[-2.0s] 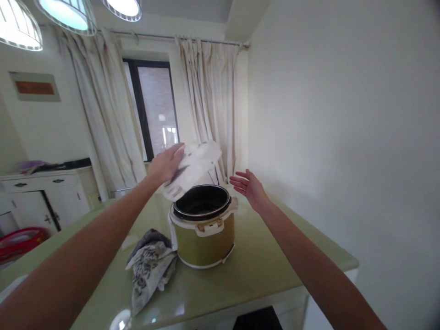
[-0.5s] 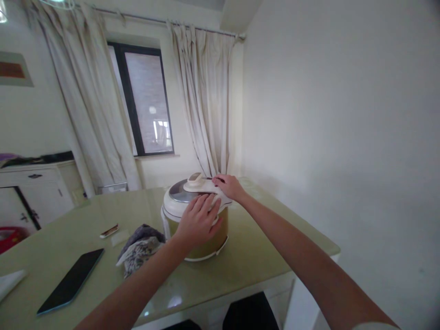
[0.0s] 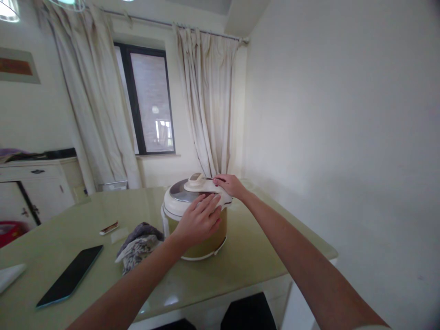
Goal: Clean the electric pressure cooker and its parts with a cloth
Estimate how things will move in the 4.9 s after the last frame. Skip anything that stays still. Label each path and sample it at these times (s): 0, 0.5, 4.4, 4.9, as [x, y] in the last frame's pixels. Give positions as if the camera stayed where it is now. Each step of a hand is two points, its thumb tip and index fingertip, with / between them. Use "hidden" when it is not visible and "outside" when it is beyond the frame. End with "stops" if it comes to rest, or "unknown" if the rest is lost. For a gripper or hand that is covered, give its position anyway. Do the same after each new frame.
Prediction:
green and white electric pressure cooker: [195, 225] [195, 225] [252, 202] [252, 204]
white pressure cooker lid: [195, 193] [195, 193] [253, 180] [254, 182]
gray and white patterned cloth: [140, 247] [140, 247] [160, 208] [161, 208]
left hand: [218, 218]/[223, 209] [216, 220]/[226, 208] [169, 209]/[156, 202] [221, 212]/[212, 197]
right hand: [213, 180]/[210, 182] [218, 175]/[218, 178] [278, 201]/[271, 201] [279, 198]/[271, 200]

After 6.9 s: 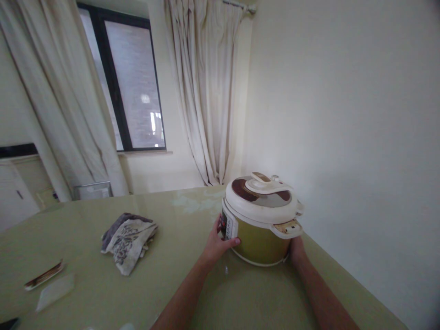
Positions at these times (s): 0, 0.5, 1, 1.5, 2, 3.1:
green and white electric pressure cooker: [259, 226] [259, 228] [247, 235] [201, 261] hidden [203, 268]
white pressure cooker lid: [261, 194] [260, 195] [248, 201] [202, 216] hidden [205, 217]
left hand: [238, 240]/[220, 213] [239, 241]/[220, 214] [225, 252]/[207, 223] [164, 280]/[165, 243] [135, 246]/[135, 234] [121, 242]/[111, 238]
right hand: [289, 221]/[279, 215] [289, 221]/[280, 214] [278, 221]/[265, 221] [246, 237]/[236, 236] unknown

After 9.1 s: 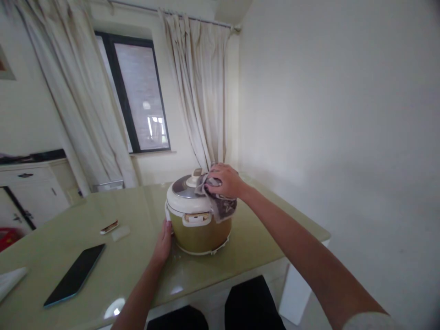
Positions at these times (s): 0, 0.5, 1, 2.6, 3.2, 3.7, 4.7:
gray and white patterned cloth: [219, 194] [234, 212] [225, 218] [216, 193] [238, 187] [223, 171] [227, 220]
right hand: [205, 186]/[207, 183] [225, 222]/[228, 210] [220, 219]/[222, 208] [207, 191]/[206, 182] [237, 165]/[238, 169] [223, 160]/[223, 152] [220, 236]/[213, 224]

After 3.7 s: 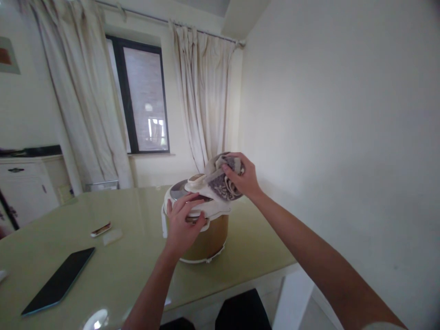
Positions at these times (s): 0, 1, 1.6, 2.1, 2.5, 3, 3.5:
gray and white patterned cloth: [224, 178] [225, 228] [190, 190] [206, 194] [228, 201] [219, 189] [232, 193]
left hand: [202, 212]/[203, 204] [192, 217]/[198, 214] [192, 219]/[196, 215] [193, 220]/[194, 215] [194, 218]/[198, 212] stops
right hand: [224, 167]/[225, 160] [216, 244]/[210, 231] [166, 197]/[163, 185] [194, 205]/[188, 189] [229, 188]/[230, 190] [199, 191]/[202, 183] [220, 178]/[224, 183]

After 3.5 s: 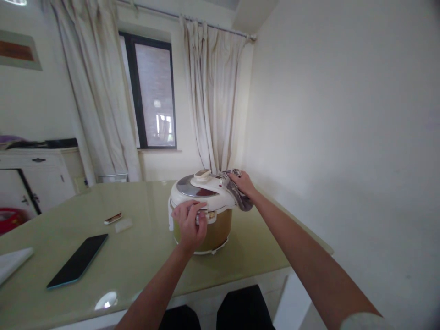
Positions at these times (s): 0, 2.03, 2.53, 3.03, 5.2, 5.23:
gray and white patterned cloth: [238, 190] [172, 182] [174, 183] [177, 184] [164, 220] [165, 217]
left hand: [201, 212]/[205, 206] [177, 179]/[178, 176] unknown
right hand: [227, 174]/[230, 180] [184, 178]/[191, 175] [192, 178]/[191, 177] [193, 175]/[191, 172] [193, 177]/[192, 178] [193, 177]/[192, 178]

